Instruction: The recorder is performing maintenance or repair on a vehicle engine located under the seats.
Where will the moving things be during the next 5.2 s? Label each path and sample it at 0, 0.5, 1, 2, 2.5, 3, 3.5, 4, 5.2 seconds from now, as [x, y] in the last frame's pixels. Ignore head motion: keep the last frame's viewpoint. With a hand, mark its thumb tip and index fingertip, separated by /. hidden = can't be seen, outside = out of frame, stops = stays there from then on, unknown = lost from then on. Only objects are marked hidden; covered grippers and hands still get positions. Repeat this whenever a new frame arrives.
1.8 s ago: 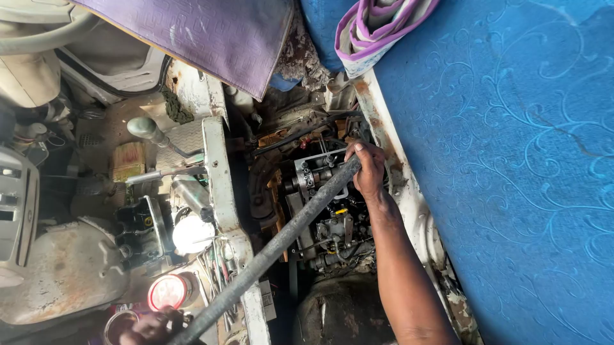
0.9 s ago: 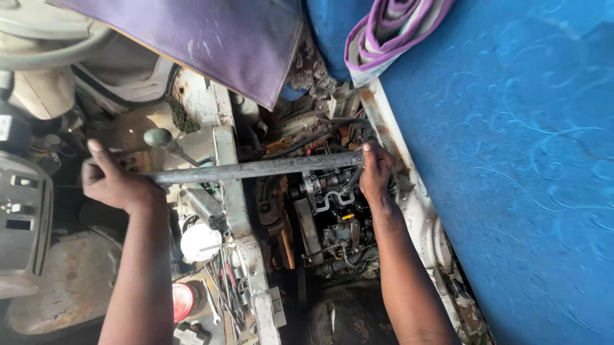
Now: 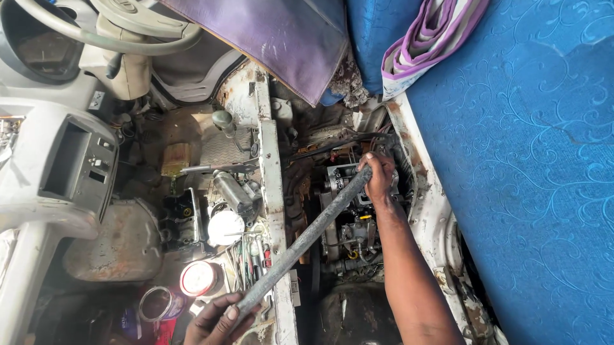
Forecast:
long grey metal pipe: [302, 241] [329, 258] [262, 187] [268, 170] [314, 246] [298, 248] [272, 218] [253, 162] [332, 224]
dark socket wrench: hidden hidden [350, 182] [352, 179] hidden hidden hidden [342, 178] [342, 158]
left hand: [233, 311]/[238, 299] [237, 316]/[233, 306] [137, 187]/[150, 199] [161, 149]/[174, 165] unknown
right hand: [370, 156]/[363, 167] [362, 158]/[358, 169] [354, 150]/[346, 158] [370, 154]/[364, 159] [365, 155]/[357, 165] [361, 159]/[354, 169] [350, 158]/[343, 164] [348, 154]/[343, 159] [362, 130]/[357, 138]

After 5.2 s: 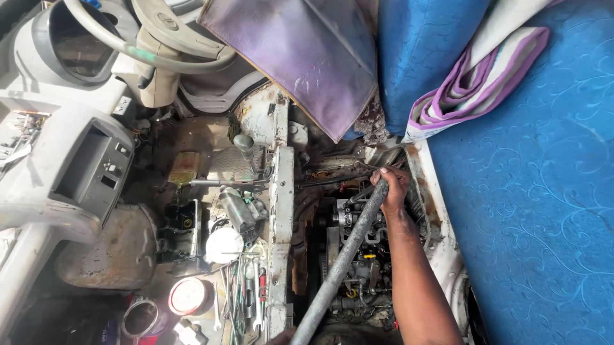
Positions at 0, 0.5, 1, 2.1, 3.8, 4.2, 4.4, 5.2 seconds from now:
long grey metal pipe: [342, 262] [365, 258] [311, 258] [290, 130] [302, 236] [278, 219] [276, 205] [289, 124]
dark socket wrench: [361, 196] [349, 193] hidden [354, 185] [362, 188] [351, 189] [351, 189] [354, 180]
right hand: [385, 171]/[378, 179] [378, 174]/[371, 182] [371, 165]/[363, 175] [368, 163]/[365, 160] [367, 157]/[357, 160] [366, 156]/[356, 165] [367, 156]/[358, 165] [369, 153]/[367, 159]

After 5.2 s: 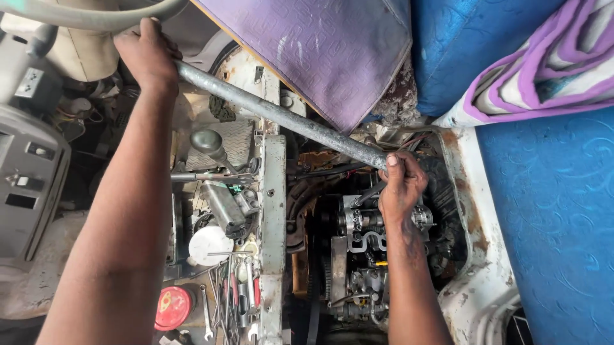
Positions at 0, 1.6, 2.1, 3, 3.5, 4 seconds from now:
long grey metal pipe: [278, 115] [336, 298] [325, 288] [248, 270] [244, 163] [257, 122]
dark socket wrench: [370, 193] hidden hidden [361, 208] [364, 201] [360, 198]
left hand: [150, 18]/[163, 40] outside outside outside [41, 112]/[61, 130] [86, 36]/[112, 52]
right hand: [393, 157]/[389, 163] [388, 182]/[382, 192] [402, 166]/[389, 175] [388, 165]/[376, 173] [392, 158]/[381, 165] [390, 155]/[384, 164]

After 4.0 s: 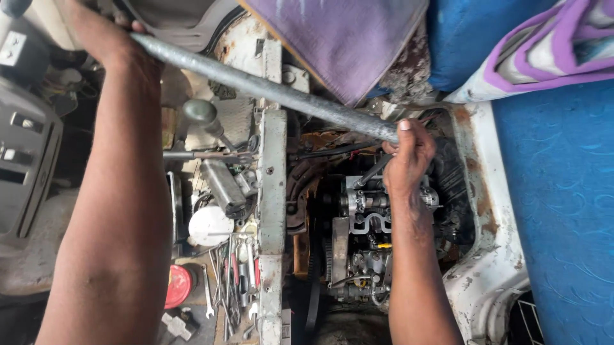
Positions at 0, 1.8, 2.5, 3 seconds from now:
long grey metal pipe: [264, 88] [330, 321] [287, 336] [259, 232]
dark socket wrench: [374, 171] hidden hidden [390, 223]
right hand: [408, 124]/[400, 134] [419, 200]/[405, 211] [412, 182]/[394, 195] [412, 181]/[398, 188]

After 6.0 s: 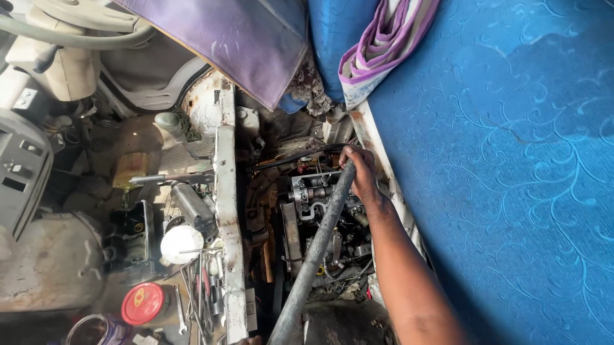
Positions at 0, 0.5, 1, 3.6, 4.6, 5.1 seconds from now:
long grey metal pipe: [314, 255] [273, 242] [255, 175] [293, 227] [269, 214] [237, 127]
dark socket wrench: [338, 190] [338, 192] [345, 183] hidden [322, 164] [330, 153]
right hand: [350, 151]/[343, 161] [345, 151]/[341, 159] [349, 147]/[346, 153] [333, 128]/[329, 140] [333, 119]/[327, 128] [340, 118]/[336, 122]

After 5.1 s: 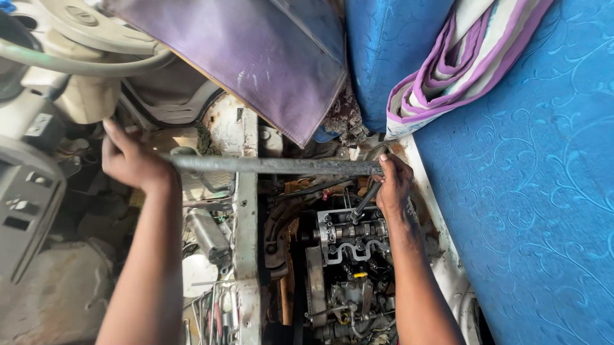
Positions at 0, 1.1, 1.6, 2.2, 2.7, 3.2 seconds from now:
long grey metal pipe: [272, 166] [296, 238] [357, 275] [332, 274] [294, 268] [288, 258]
dark socket wrench: [369, 196] hidden hidden hidden hidden [360, 204]
left hand: [103, 124]/[132, 134] [211, 297]/[208, 273] unknown
right hand: [384, 158]/[379, 162] [404, 164]/[395, 173] [392, 180]/[383, 192] [380, 165]/[370, 172] [376, 160]/[366, 169] [370, 157]/[362, 170]

